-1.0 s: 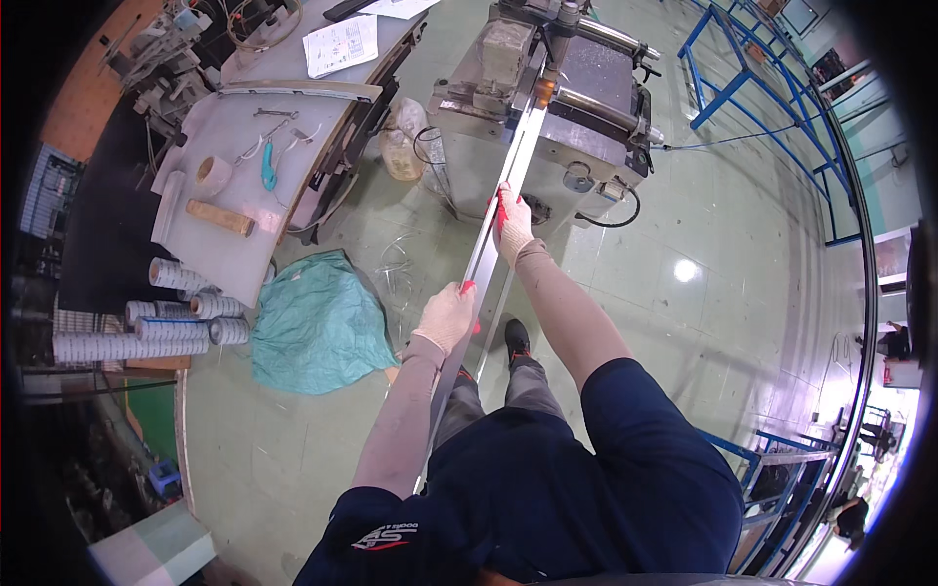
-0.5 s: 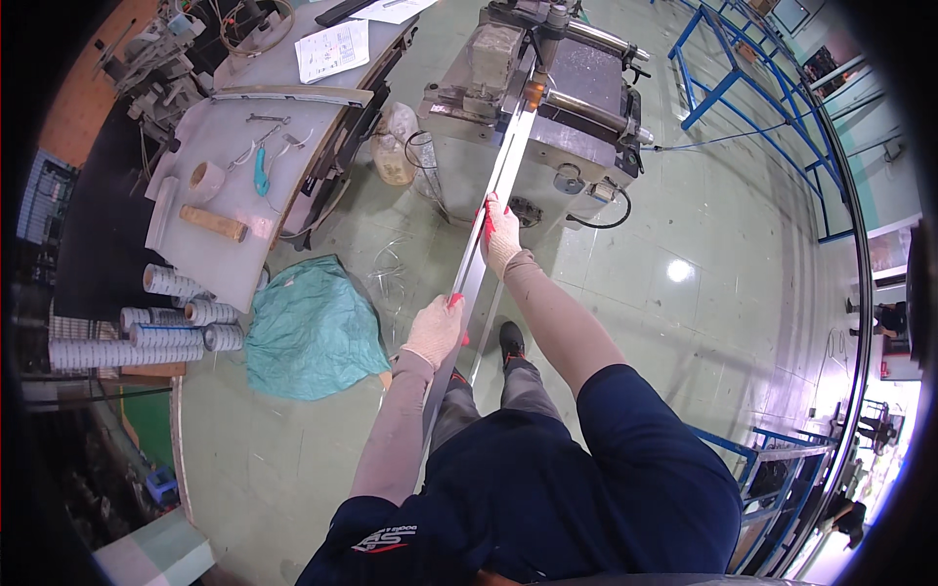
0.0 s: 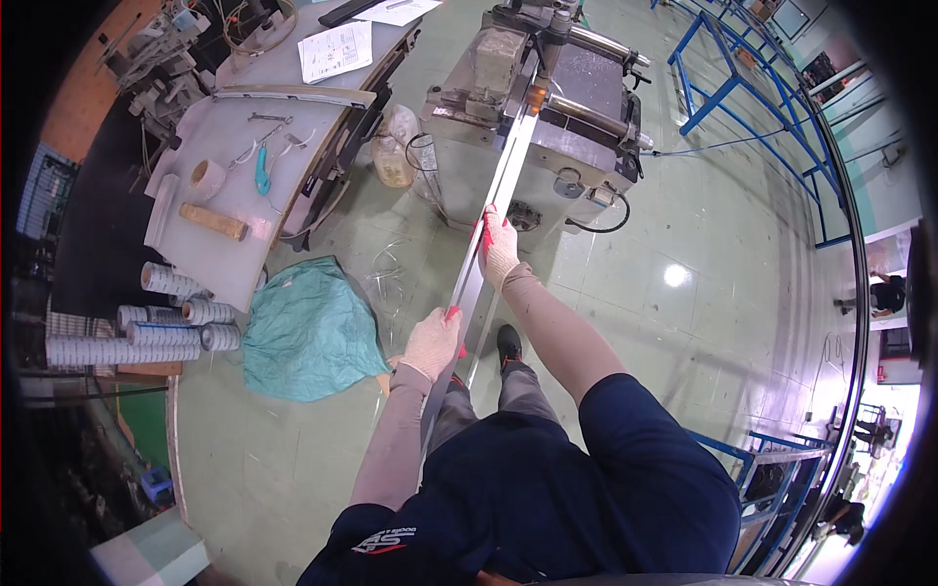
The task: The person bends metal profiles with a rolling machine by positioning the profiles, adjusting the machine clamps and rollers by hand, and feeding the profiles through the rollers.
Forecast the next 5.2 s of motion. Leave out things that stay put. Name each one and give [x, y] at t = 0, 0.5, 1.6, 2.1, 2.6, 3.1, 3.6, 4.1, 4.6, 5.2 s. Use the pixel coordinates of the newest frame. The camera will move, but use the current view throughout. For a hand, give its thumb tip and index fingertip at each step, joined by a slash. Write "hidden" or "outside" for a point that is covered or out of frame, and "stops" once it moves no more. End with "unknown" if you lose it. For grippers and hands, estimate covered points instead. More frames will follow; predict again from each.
long silver aluminum profile: [472, 278] [470, 286] [462, 273] [475, 249] [494, 212] [497, 222] [494, 230] [491, 240] [486, 250] [489, 203]
left hand: [457, 313]/[447, 322] [453, 322]/[444, 332] [452, 329]/[450, 337] [457, 319]/[452, 330] [487, 239]/[466, 244] unknown
right hand: [490, 206]/[483, 215] [487, 214]/[480, 223] [625, 365]/[627, 376] [546, 216]/[541, 229] [512, 143]/[502, 154] [515, 144]/[506, 156] [519, 149]/[505, 164] [515, 160]/[503, 175] [506, 175]/[496, 190] [502, 146]/[491, 163]

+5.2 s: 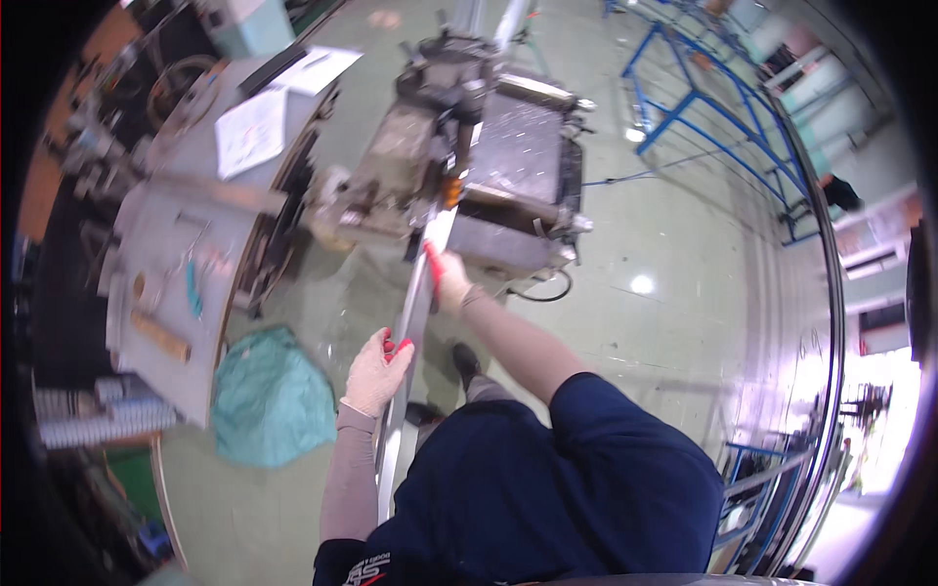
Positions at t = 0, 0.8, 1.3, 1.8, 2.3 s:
long silver aluminum profile: [415, 312] [424, 299] [422, 313] [419, 332] [413, 348]
left hand: [410, 349]/[389, 333] [415, 323]/[408, 327] [413, 337]/[406, 342] [410, 357]/[401, 360] [404, 373]/[395, 377]
right hand: [428, 239]/[419, 254] [436, 245]/[423, 255] [435, 256]/[428, 268] [432, 272]/[423, 284] [426, 288]/[419, 300]

